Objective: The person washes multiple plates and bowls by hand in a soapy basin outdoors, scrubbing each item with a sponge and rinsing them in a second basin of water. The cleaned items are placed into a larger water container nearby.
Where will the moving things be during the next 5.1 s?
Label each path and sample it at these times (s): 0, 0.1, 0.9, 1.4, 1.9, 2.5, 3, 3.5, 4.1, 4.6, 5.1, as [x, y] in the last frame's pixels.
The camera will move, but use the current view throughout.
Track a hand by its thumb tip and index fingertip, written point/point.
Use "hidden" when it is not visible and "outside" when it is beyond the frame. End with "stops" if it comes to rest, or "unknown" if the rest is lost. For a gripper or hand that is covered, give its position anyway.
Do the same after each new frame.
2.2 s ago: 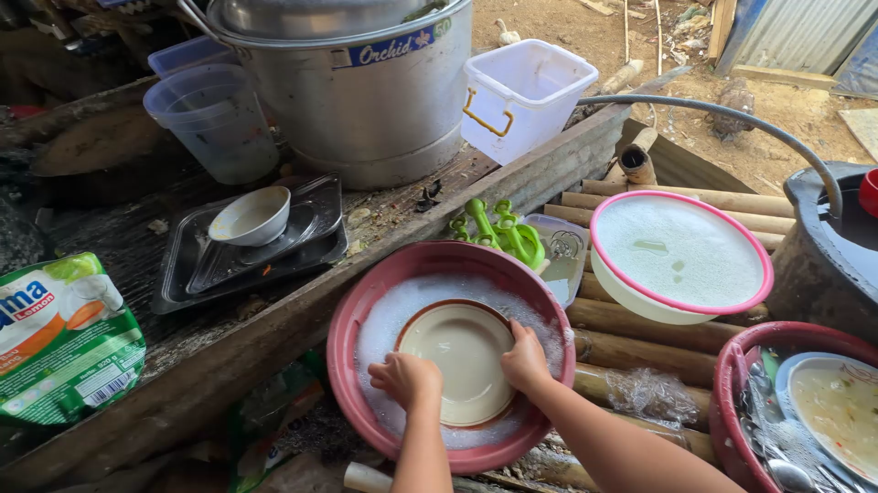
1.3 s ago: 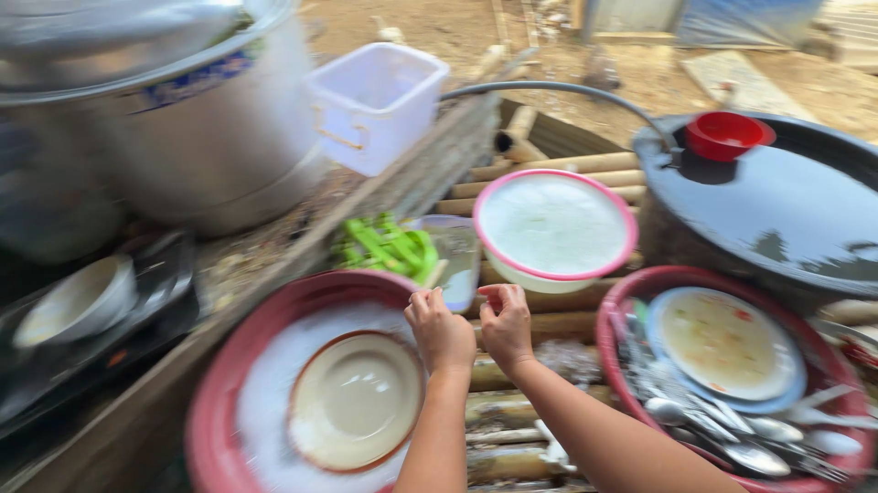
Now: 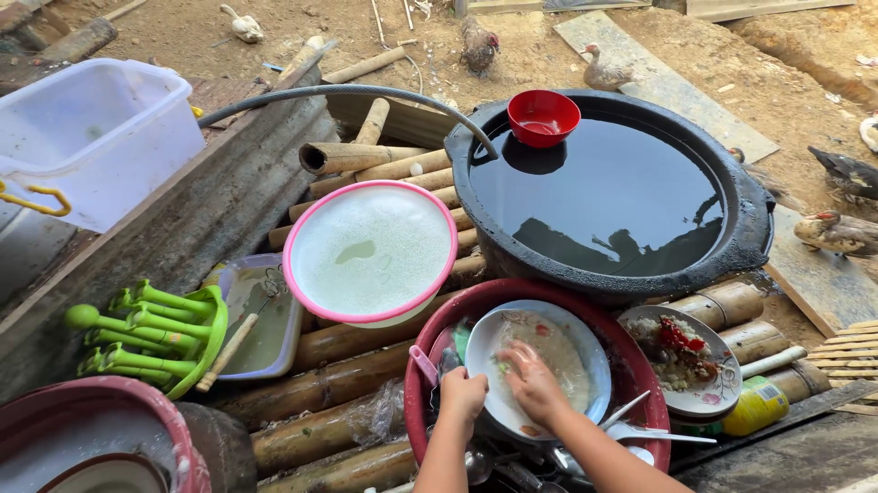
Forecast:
white plate with red flowers: [535, 370] [539, 372] [186, 410] outside outside outside outside outside outside outside hidden
light blue plastic plate: [550, 381] [550, 381] [550, 381] [550, 381] [550, 381] [550, 381] [550, 381] [540, 374] [484, 370] [153, 436] outside
left hand: [484, 382]/[483, 384] [484, 376]/[477, 380] [69, 404]/[57, 387] outside outside outside [467, 414]/[456, 396] [487, 396]/[473, 391] [445, 348]/[410, 317] [1, 466]/[15, 431] outside
right hand: [504, 374]/[496, 355] [489, 375]/[478, 344] [282, 376]/[300, 354] outside/[149, 451] outside/[130, 454] [116, 477]/[112, 458] [512, 390]/[524, 356] [510, 393]/[511, 360] [485, 355]/[502, 342] [229, 376]/[255, 357] [156, 474]/[171, 445]

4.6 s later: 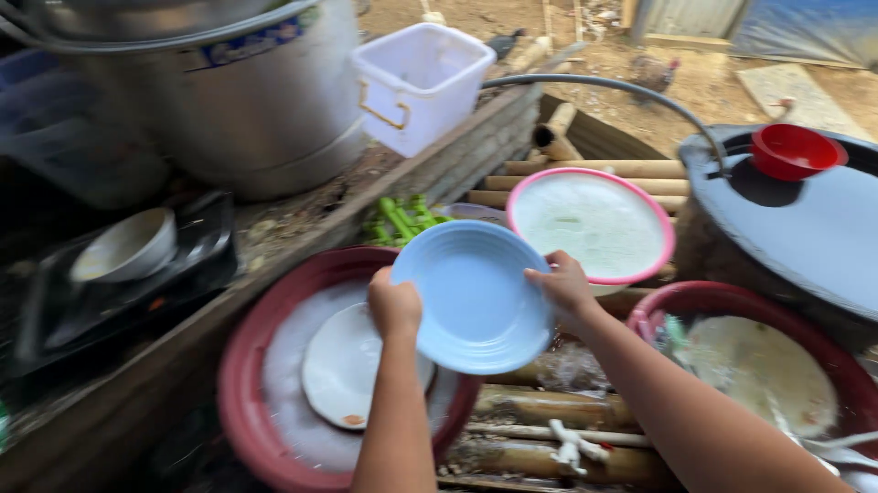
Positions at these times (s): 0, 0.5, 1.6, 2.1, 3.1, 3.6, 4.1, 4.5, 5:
light blue plastic plate: [473, 297] [372, 367] [365, 361] [386, 361] [403, 368] [379, 360] [387, 359] [387, 366] [381, 361]
grey soapy scrubbing sponge: hidden hidden [428, 291] [392, 287] [327, 368] [399, 336] [406, 337] stops
left hand: [404, 280]/[403, 263] [319, 376]/[294, 352] [312, 384]/[310, 352] [318, 348]/[342, 334] [320, 352]/[358, 347] [311, 341]/[354, 337] [313, 342]/[347, 338] [313, 349]/[339, 348] [316, 346]/[342, 350]
right hand: [528, 272]/[537, 267] [436, 335]/[442, 319] [429, 306]/[426, 299] [406, 258]/[399, 258] [324, 381]/[324, 345] [389, 361]/[393, 326] [393, 360]/[381, 334] [394, 365]/[385, 334] [397, 368]/[390, 337]

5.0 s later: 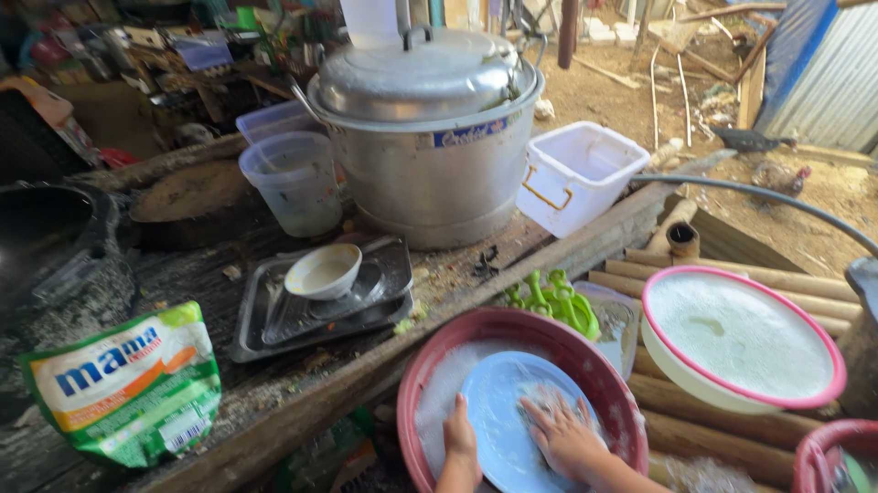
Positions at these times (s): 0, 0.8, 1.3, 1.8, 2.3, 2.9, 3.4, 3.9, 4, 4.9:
light blue plastic plate: [524, 422] [534, 417] [540, 430] [539, 420] [545, 426] [526, 415] [526, 422] [525, 377] [524, 388] [497, 375]
grey soapy scrubbing sponge: [546, 404] [519, 417] [502, 425] [496, 344] [495, 352] [482, 430] [470, 428] [607, 341] [610, 367] [527, 414]
left hand: [463, 393]/[478, 402] [465, 384]/[498, 386] [453, 389]/[499, 389] [515, 440]/[500, 367] [521, 452]/[523, 418] [455, 413]/[491, 407] [448, 407]/[496, 408] [459, 394]/[478, 402] [466, 396]/[478, 393] [442, 370]/[489, 365]
right hand: [537, 433]/[527, 400] [512, 449]/[508, 402] [494, 412]/[490, 382] [492, 349]/[486, 338] [494, 351]/[490, 351] [487, 455]/[479, 420] [471, 461]/[464, 406] [580, 350]/[578, 343] [588, 366]/[592, 359] [537, 410]/[529, 385]

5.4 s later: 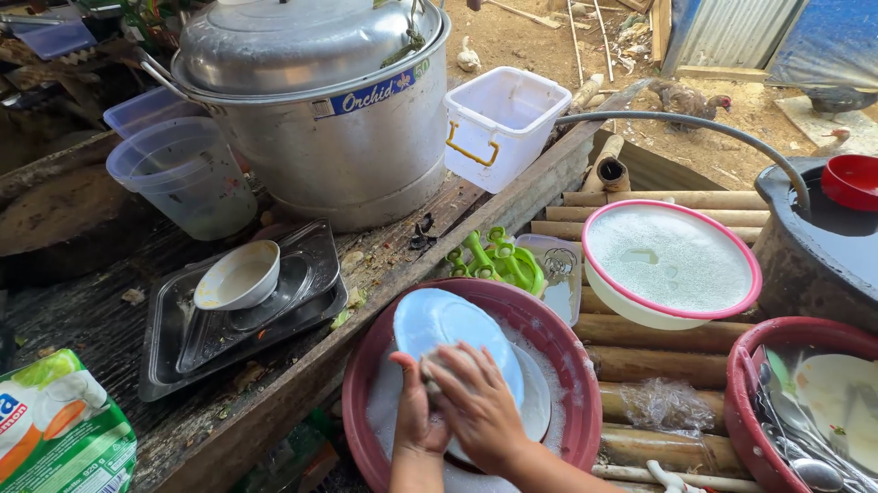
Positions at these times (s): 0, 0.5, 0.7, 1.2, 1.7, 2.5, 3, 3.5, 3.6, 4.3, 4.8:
light blue plastic plate: [458, 359] [469, 359] [500, 378] [489, 368] [478, 380] [638, 221] [658, 265] [656, 256] [656, 256] hidden hidden
grey soapy scrubbing sponge: [435, 374] [477, 355] [490, 293] [521, 312] [495, 332] [517, 358] hidden hidden hidden hidden hidden
white basin with pink rim: [671, 264] [671, 264] [671, 264] [671, 264] [671, 264] [671, 264] [671, 264] [660, 261] [655, 267] [661, 279] [651, 271]
left hand: [393, 349]/[456, 335] [411, 356]/[460, 342] [441, 360]/[478, 366] [426, 365]/[448, 367] [409, 373]/[443, 366] [607, 247]/[601, 238] [653, 306]/[651, 304] [622, 316]/[621, 315] [616, 320]/[615, 318] [605, 330]/[600, 330] [593, 311]/[589, 310]
right hand: [448, 401]/[439, 368] [479, 370]/[475, 336] [495, 304]/[489, 296] [537, 313]/[531, 305] [511, 347]/[511, 321] [681, 219]/[674, 217] [673, 305]/[665, 288] [655, 332]/[638, 324] [647, 334]/[627, 319] [606, 349]/[602, 331] [587, 332]/[584, 315]

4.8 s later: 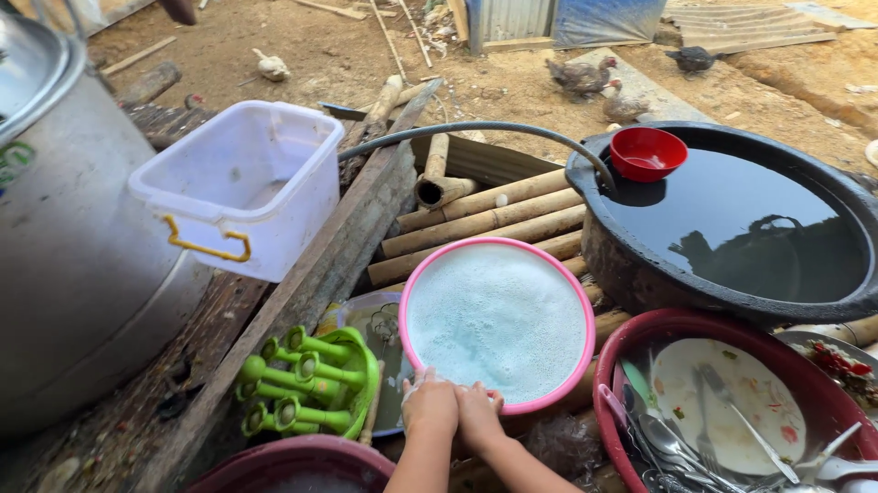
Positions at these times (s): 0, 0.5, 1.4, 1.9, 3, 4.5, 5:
white basin with pink rim: [497, 326] [505, 353] stops
left hand: [447, 392]/[445, 386] [291, 473]/[284, 462] outside outside outside outside outside
right hand: [450, 411]/[444, 389] [327, 491]/[323, 484] [330, 480]/[307, 459] outside outside outside outside

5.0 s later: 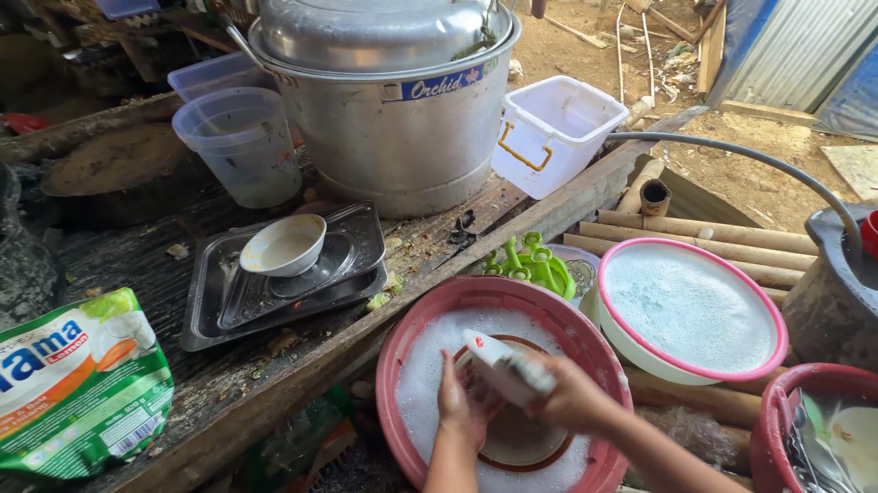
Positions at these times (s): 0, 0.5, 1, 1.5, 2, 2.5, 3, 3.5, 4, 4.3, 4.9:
white plate with red flowers: [505, 370] [520, 360] [515, 371] [519, 379] [507, 352] [519, 340] [516, 396] [491, 376] [507, 323] [619, 256] hidden
grey soapy scrubbing sponge: [532, 373] [562, 320] [480, 320] [473, 313] [540, 324] [567, 324] [541, 337] [519, 359] [565, 355] [565, 355] hidden
left hand: [440, 351]/[477, 356] [510, 377]/[510, 356] [500, 385]/[503, 354] [481, 355]/[483, 342] [469, 366]/[475, 355] [505, 386]/[507, 367] [479, 381]/[491, 371] [436, 361]/[462, 357] [480, 294]/[469, 294] [652, 270]/[590, 240] [643, 313]/[639, 303]
right hand: [526, 410]/[504, 360] [554, 327]/[549, 311] [482, 337]/[472, 320] [468, 340]/[464, 328] [534, 342]/[527, 318] [566, 297]/[536, 301] [529, 355]/[548, 338] [512, 401]/[514, 375] [510, 375]/[499, 348] [636, 319]/[630, 307] [637, 333]/[639, 332]

